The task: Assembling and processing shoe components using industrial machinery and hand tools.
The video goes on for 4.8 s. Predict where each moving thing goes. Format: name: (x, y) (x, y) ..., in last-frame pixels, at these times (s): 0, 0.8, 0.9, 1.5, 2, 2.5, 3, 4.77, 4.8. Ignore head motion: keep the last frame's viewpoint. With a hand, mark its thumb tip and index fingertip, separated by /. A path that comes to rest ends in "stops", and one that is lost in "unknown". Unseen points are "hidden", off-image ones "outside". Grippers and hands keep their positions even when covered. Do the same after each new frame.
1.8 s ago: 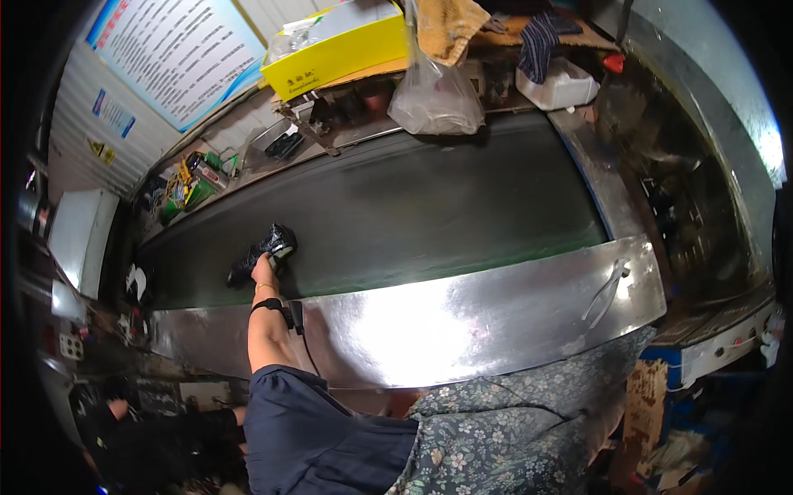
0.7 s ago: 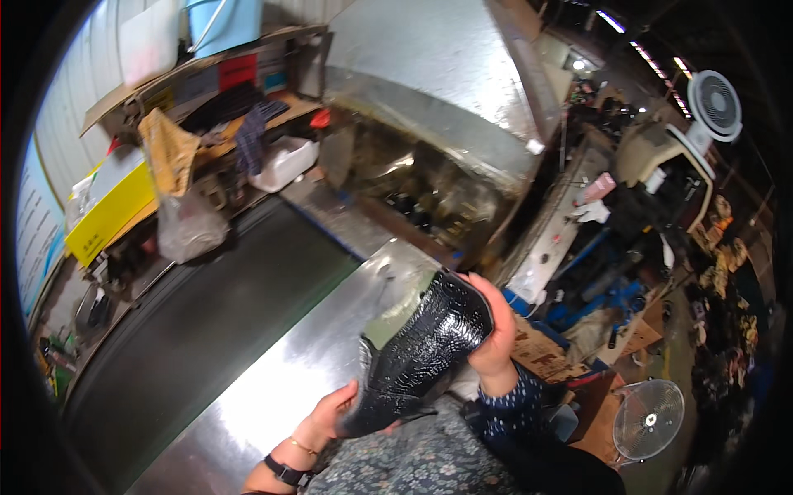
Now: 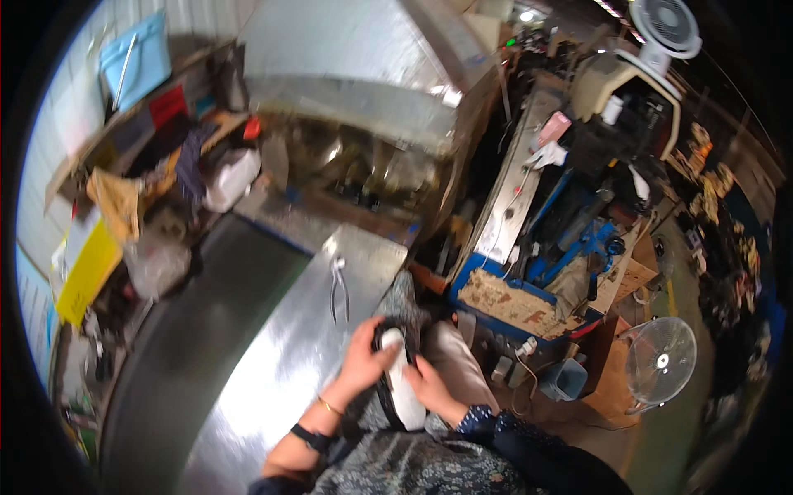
black patent shoe with white insole: (400, 375) (404, 380) (403, 379) (392, 374) (395, 372) (296, 322) (298, 337) (362, 310) (379, 303)
black patent shoe with white insole: (638, 188) (638, 188) (638, 188) (638, 188) (638, 188) (638, 188) (614, 212) (335, 185) (335, 185)
left hand: (398, 348)/(384, 319) (397, 344)/(390, 321) (384, 338)/(385, 320) (350, 320)/(365, 342) (393, 390)/(371, 356) (315, 370)/(297, 339) (336, 382)/(329, 364) (341, 312)/(333, 306) (358, 312)/(347, 300)
right hand: (403, 362)/(405, 352) (407, 361)/(409, 350) (408, 367)/(407, 353) (411, 310)/(403, 327) (407, 298)/(392, 307) (533, 238)/(533, 239) (610, 239)/(627, 214) (370, 341)/(385, 300) (383, 335)/(399, 293)

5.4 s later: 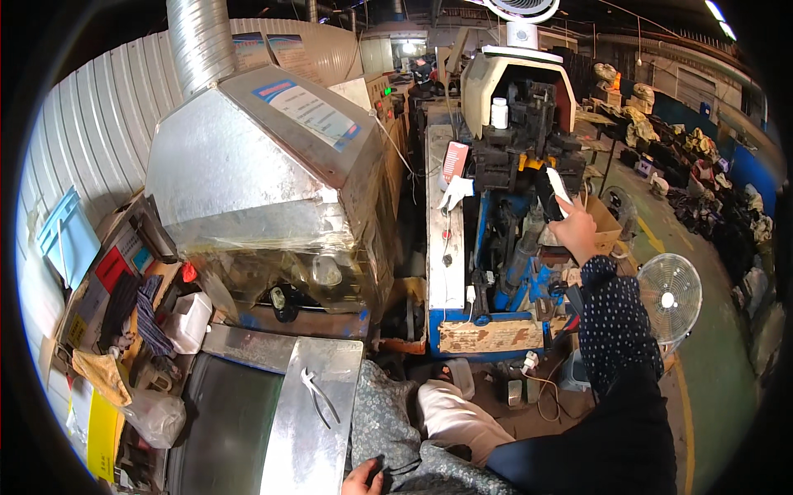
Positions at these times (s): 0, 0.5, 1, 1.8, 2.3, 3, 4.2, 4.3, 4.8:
black patent shoe with white insole: (555, 198) (543, 204) (542, 189) (537, 171) (543, 186) hidden (541, 184) (546, 192) (364, 393)
left hand: (380, 473)/(376, 461) (385, 467)/(382, 458) (384, 467)/(382, 461) (380, 464)/(379, 460) (385, 465)/(383, 461) (330, 494)/(302, 484) (389, 437)/(378, 420) (393, 437)/(382, 420) (319, 394)/(335, 376)
right hand: (554, 227)/(557, 199) (536, 238)/(541, 207) (534, 214)/(541, 189) (531, 196)/(537, 173) (440, 363)/(443, 362) (440, 438)/(437, 436) (527, 220)/(543, 193) (534, 237)/(551, 205) (410, 447)/(406, 383)

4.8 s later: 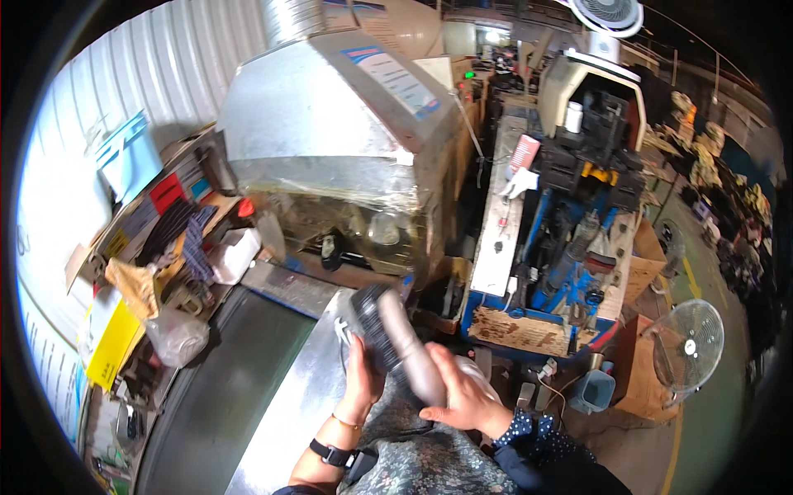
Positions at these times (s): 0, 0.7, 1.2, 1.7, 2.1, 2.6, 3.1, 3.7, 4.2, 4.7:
black patent shoe with white insole: (399, 344) (386, 296) (355, 267) stops
black patent shoe with white insole: hidden outside outside (175, 490) (189, 468) (387, 405) (404, 416) (392, 419) (391, 410) (371, 412)
left hand: (354, 338)/(373, 325) (306, 441)/(287, 429) (234, 494)/outside outside (202, 472)/(207, 469) (365, 422)/(364, 397) (413, 375)/(409, 357) (399, 395)/(389, 375) (370, 386)/(380, 378) (357, 399)/(367, 394)
right hand: (425, 406)/(441, 344) (406, 293)/(406, 289) (378, 386)/(372, 380) (391, 401)/(385, 399) (377, 400)/(371, 396) (392, 363)/(393, 342) (419, 391)/(419, 373) (413, 404)/(417, 403) (412, 406)/(409, 392) (395, 402)/(394, 386)

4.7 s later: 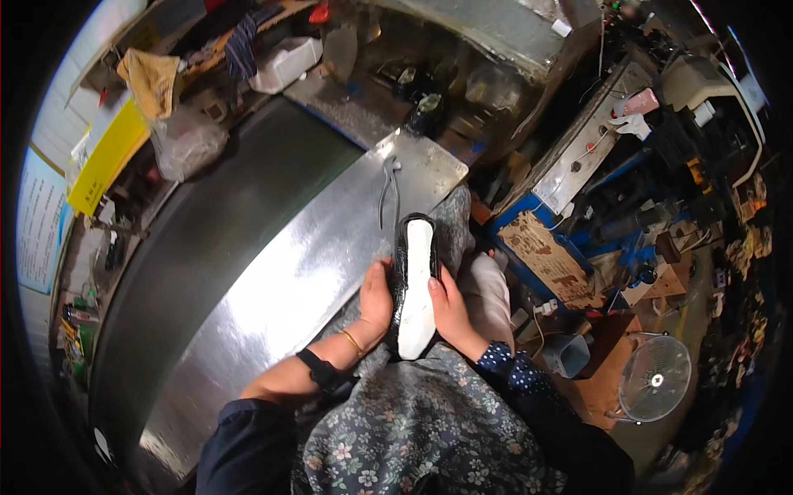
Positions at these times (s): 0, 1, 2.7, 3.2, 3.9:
black patent shoe with white insole: (416, 286) (703, 219) (731, 195) stops
left hand: (385, 260)/(395, 257) (424, 321)/(426, 309) (430, 308)/(434, 298) (417, 325)/(428, 313) (416, 322)/(420, 314)
right hand: (431, 280)/(433, 259) (685, 249)/(699, 224) (694, 341)/(667, 354) unknown

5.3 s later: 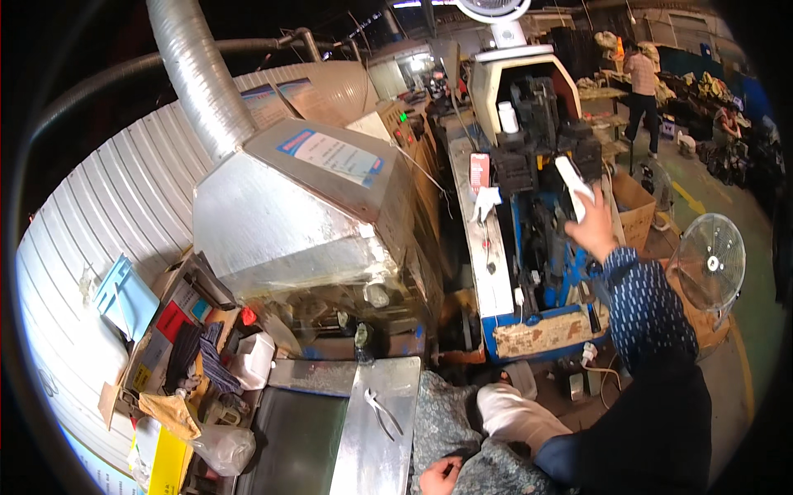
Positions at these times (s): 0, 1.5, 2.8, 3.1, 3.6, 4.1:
black patent shoe with white insole: (574, 189) (379, 345) stops
left hand: (457, 465)/(459, 459) (386, 465)/(369, 457) stops
right hand: (572, 226)/(578, 193) (390, 398)/(391, 368) (422, 474)/(419, 475) unknown

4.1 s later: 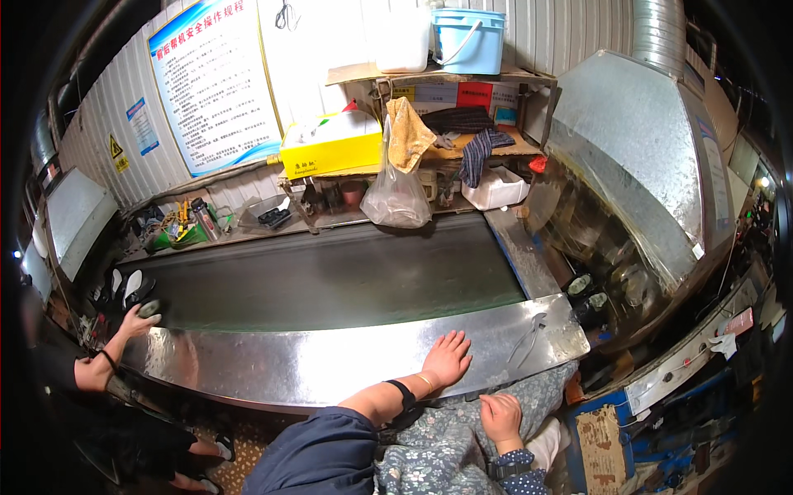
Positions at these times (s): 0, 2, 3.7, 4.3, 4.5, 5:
black patent shoe with white insole: hidden (518, 442) (489, 402) (508, 425) (495, 418) (541, 408)
left hand: (470, 358)/(467, 340) (549, 381)/(554, 391) (505, 376)/(496, 375) (560, 367)/(550, 376) (533, 364)/(529, 380) (519, 364)/(524, 358)
right hand: (485, 403)/(484, 401) (553, 411)/(572, 396) (508, 395)/(523, 395) (567, 371)/(552, 372) (551, 364)/(538, 363) (527, 433)/(551, 403)

